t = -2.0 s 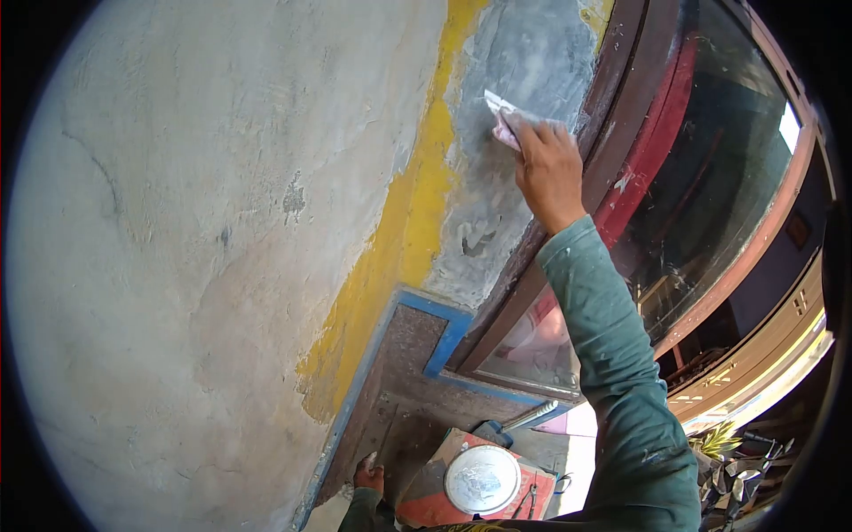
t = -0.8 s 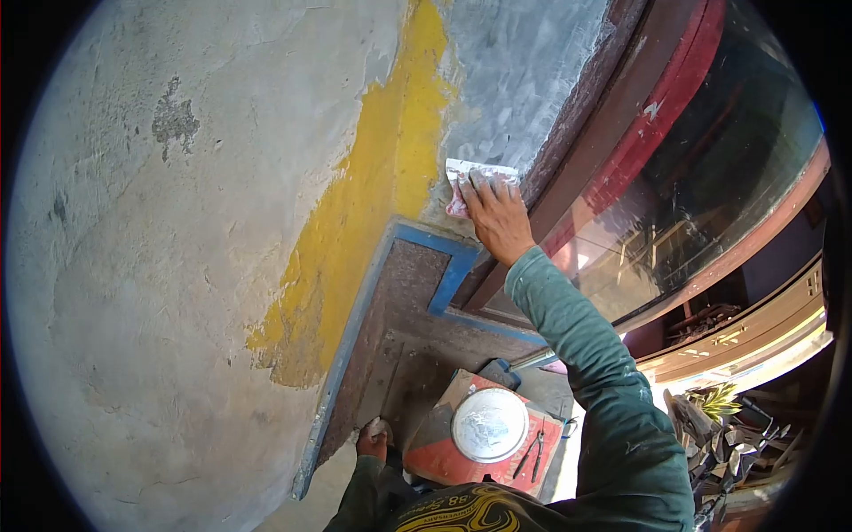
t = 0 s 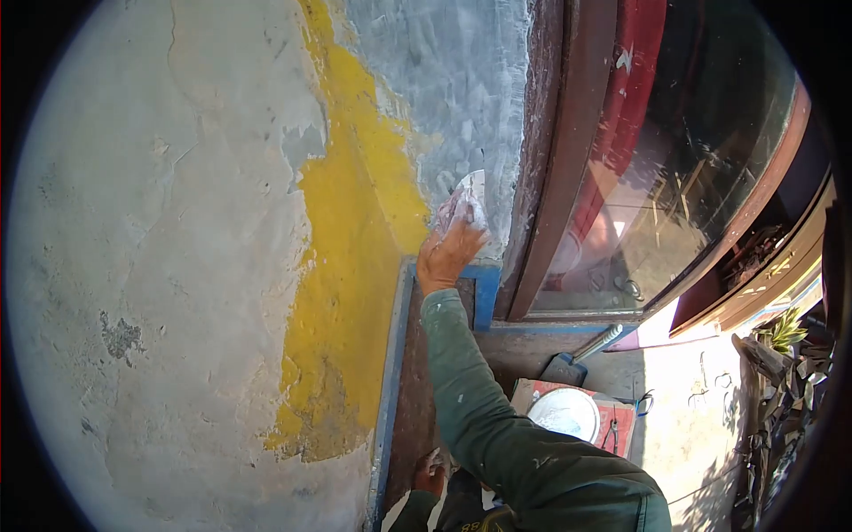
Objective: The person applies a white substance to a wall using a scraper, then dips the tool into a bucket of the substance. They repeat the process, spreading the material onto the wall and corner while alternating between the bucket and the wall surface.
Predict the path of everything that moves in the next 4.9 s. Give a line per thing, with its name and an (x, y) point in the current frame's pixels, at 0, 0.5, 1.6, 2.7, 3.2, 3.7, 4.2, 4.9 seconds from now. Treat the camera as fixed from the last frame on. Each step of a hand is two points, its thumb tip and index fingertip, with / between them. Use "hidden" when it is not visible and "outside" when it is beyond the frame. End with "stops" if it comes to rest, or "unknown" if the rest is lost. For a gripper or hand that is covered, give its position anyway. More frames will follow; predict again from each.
red putty-smeared scraper: (465, 203) (451, 245) (449, 267) (425, 228) (483, 265) (456, 240) (461, 222) (450, 184)
left hand: (442, 464)/(432, 449) (445, 467)/(437, 451) (430, 466)/(426, 453) (433, 476)/(425, 462) (434, 479)/(426, 464) (429, 475)/(423, 462) (431, 474)/(423, 460) (427, 480)/(417, 465)
right hand: (434, 229)/(463, 201) (435, 269)/(445, 238) (439, 284)/(454, 265) (409, 252)/(419, 222) (472, 263)/(492, 254) (435, 250)/(454, 225) (439, 241)/(458, 213) (452, 222)/(446, 181)

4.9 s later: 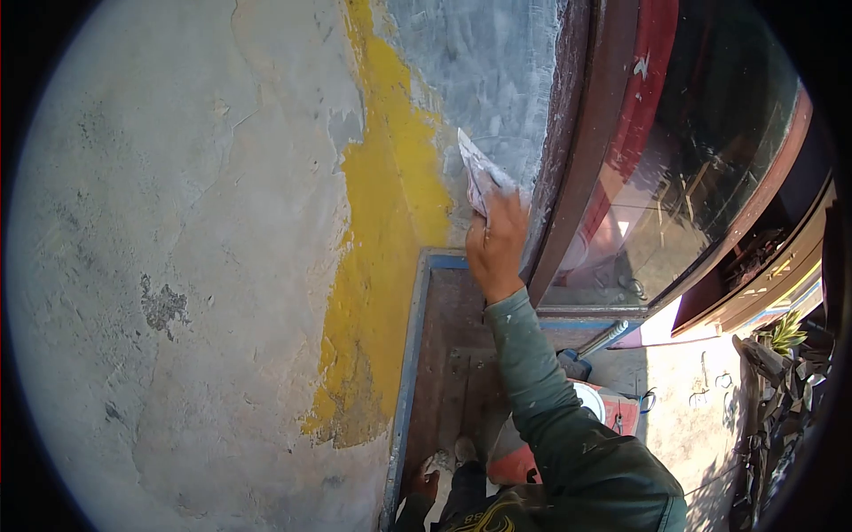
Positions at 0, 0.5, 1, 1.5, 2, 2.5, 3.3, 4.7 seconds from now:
red putty-smeared scraper: (482, 174) (491, 37) (482, 242) hidden (433, 105) outside (499, 218) (510, 235)
left hand: (440, 472)/(429, 457) (448, 468)/(439, 453) (451, 474)/(439, 460) (453, 465)/(446, 454) (456, 447)/(444, 442) (462, 464)/(451, 453) (457, 473)/(444, 462) (454, 483)/(443, 470)
right hand: (482, 211)/(478, 171) (506, 68)/(478, 35) (484, 264)/(471, 245) unknown

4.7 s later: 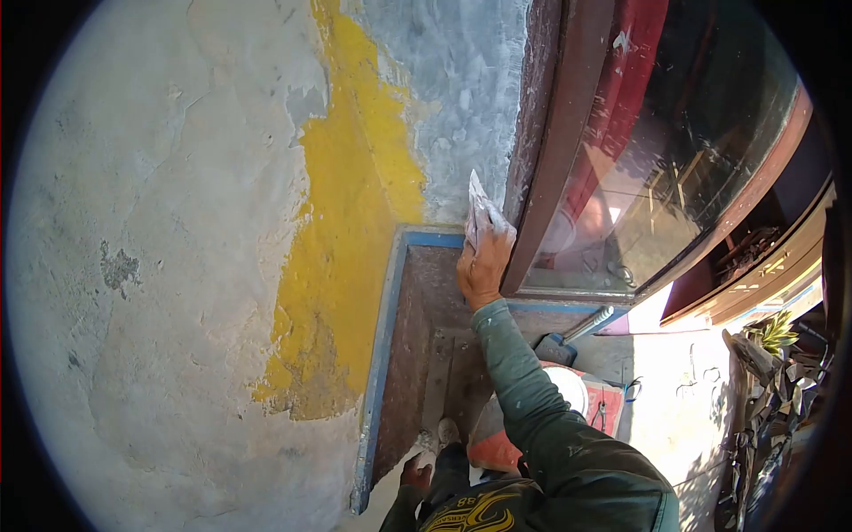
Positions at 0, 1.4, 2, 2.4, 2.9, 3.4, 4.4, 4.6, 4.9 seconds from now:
red putty-smeared scraper: (482, 211) (486, 199) (406, 181) (413, 190) (590, 382) (592, 414) (579, 412) stops
round white bucket lid with putty: (562, 394) (562, 394) (562, 394) (562, 394) (562, 394) (562, 394) (545, 403) stops
left hand: (430, 465)/(420, 451) (416, 471)/(408, 460) (420, 466)/(413, 454) (430, 463)/(421, 450) (457, 462)/(447, 452) (509, 430)/(501, 425) (503, 410)/(497, 416) (503, 411)/(505, 415) (506, 417)/(508, 421)
right hand: (469, 240)/(478, 207) (448, 221)/(474, 198) (399, 215)/(413, 175) (417, 223)/(424, 189) (602, 381)/(595, 376) (605, 413)/(599, 408) (592, 410)/(586, 407) stops

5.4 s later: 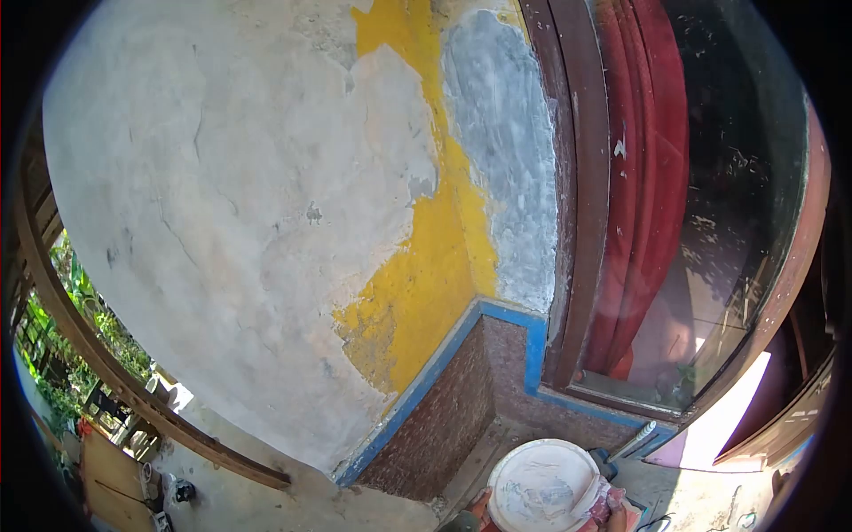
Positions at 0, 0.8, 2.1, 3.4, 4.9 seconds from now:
red putty-smeared scraper: (598, 503) (575, 508) (516, 465) (354, 185) (398, 96)
round white bucket lid with putty: (545, 489) (475, 500) (476, 469) (469, 434) (470, 448)
left hand: (477, 487)/(484, 487) (412, 488)/(430, 482) (409, 464)/(422, 460) (416, 431)/(426, 431) (412, 446)/(421, 444)
right hand: (616, 495)/(608, 491) (582, 518)/(583, 503) (537, 470)/(517, 459) (370, 218)/(361, 191) (402, 100)/(405, 93)

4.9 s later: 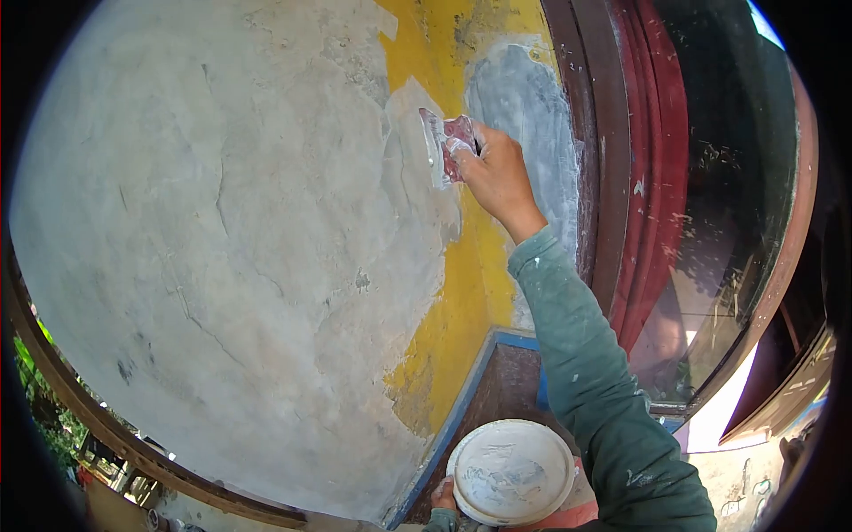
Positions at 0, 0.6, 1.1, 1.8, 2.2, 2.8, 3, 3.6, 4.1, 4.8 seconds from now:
red putty-smeared scraper: (449, 145) (419, 88) (417, 158) (444, 175) (397, 256) (369, 200) (401, 231) (387, 271) (391, 138) (401, 83)
right hand: (456, 151)/(455, 140) (428, 100)/(420, 77) (444, 178)/(432, 158) (452, 186)/(450, 175) (411, 275)/(406, 252) (377, 240)/(377, 217) (416, 240)/(414, 215) (412, 283)/(402, 251) (413, 150)/(406, 125) (424, 94)/(415, 74)

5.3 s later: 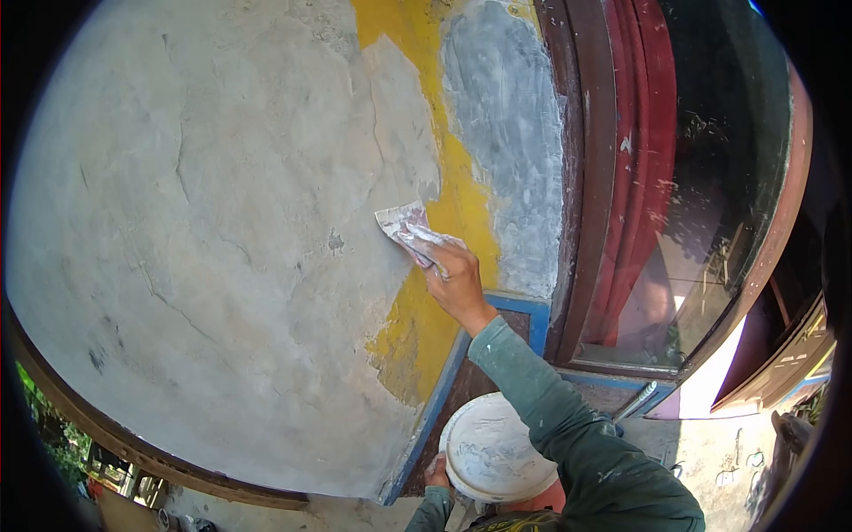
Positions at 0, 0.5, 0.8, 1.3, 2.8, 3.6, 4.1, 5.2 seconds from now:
red putty-smeared scraper: (409, 230) (391, 197) (414, 273) (414, 198) (548, 440) (569, 438) (577, 403) (241, 66)
round white bucket lid with putty: (502, 447) (500, 454) (506, 452) (491, 460) (519, 458) (543, 454) (516, 423) (475, 445)
left hand: (440, 454)/(446, 450) (443, 460)/(446, 455) (446, 457)/(451, 453) (430, 471)/(436, 467) (450, 468)/(457, 461) (473, 448)/(482, 443) (427, 436)/(436, 429) (374, 463)/(384, 447)
right hand: (428, 260)/(415, 240) (401, 230)/(398, 208) (437, 285)/(428, 261) (417, 209)/(417, 199) (570, 451)/(554, 442) (589, 451)/(569, 444) (596, 393)/(582, 381) (248, 37)/(254, 39)

